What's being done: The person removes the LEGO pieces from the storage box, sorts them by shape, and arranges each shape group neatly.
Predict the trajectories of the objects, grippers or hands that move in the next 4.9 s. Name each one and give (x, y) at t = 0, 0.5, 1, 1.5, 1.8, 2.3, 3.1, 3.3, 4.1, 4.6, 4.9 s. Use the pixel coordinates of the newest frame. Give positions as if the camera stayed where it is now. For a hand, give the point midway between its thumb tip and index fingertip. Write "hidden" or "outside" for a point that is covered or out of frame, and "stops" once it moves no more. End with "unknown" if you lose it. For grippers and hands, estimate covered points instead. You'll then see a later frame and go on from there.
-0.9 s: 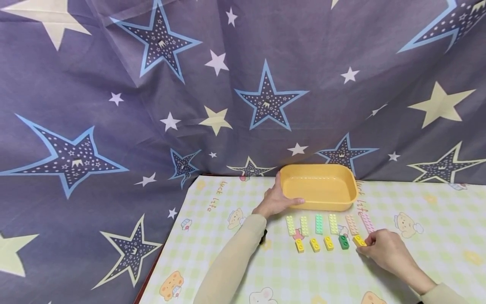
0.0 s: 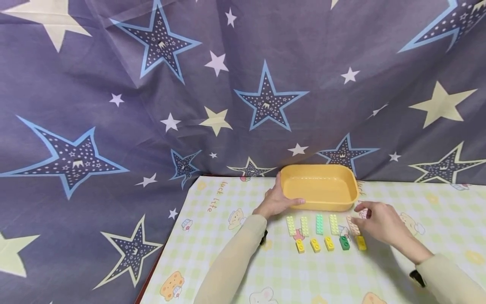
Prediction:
yellow LEGO brick: hidden hidden hidden hidden hidden hidden (298, 192) (299, 190) (310, 187) (319, 190) (327, 194)
right hand: (345, 214) (319, 194) (308, 201) (302, 200) (297, 200) (292, 200) (293, 192) (294, 191) (303, 190) (311, 193) (319, 196)

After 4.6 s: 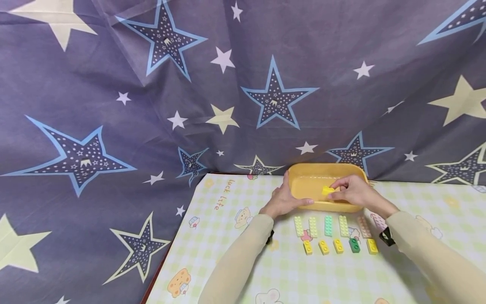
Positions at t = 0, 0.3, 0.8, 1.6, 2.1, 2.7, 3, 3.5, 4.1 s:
yellow LEGO brick: (328, 191) (336, 195) (365, 202) (389, 235) (393, 245) stops
right hand: (320, 193) (328, 196) (357, 205) (379, 233) (384, 246) (383, 252) stops

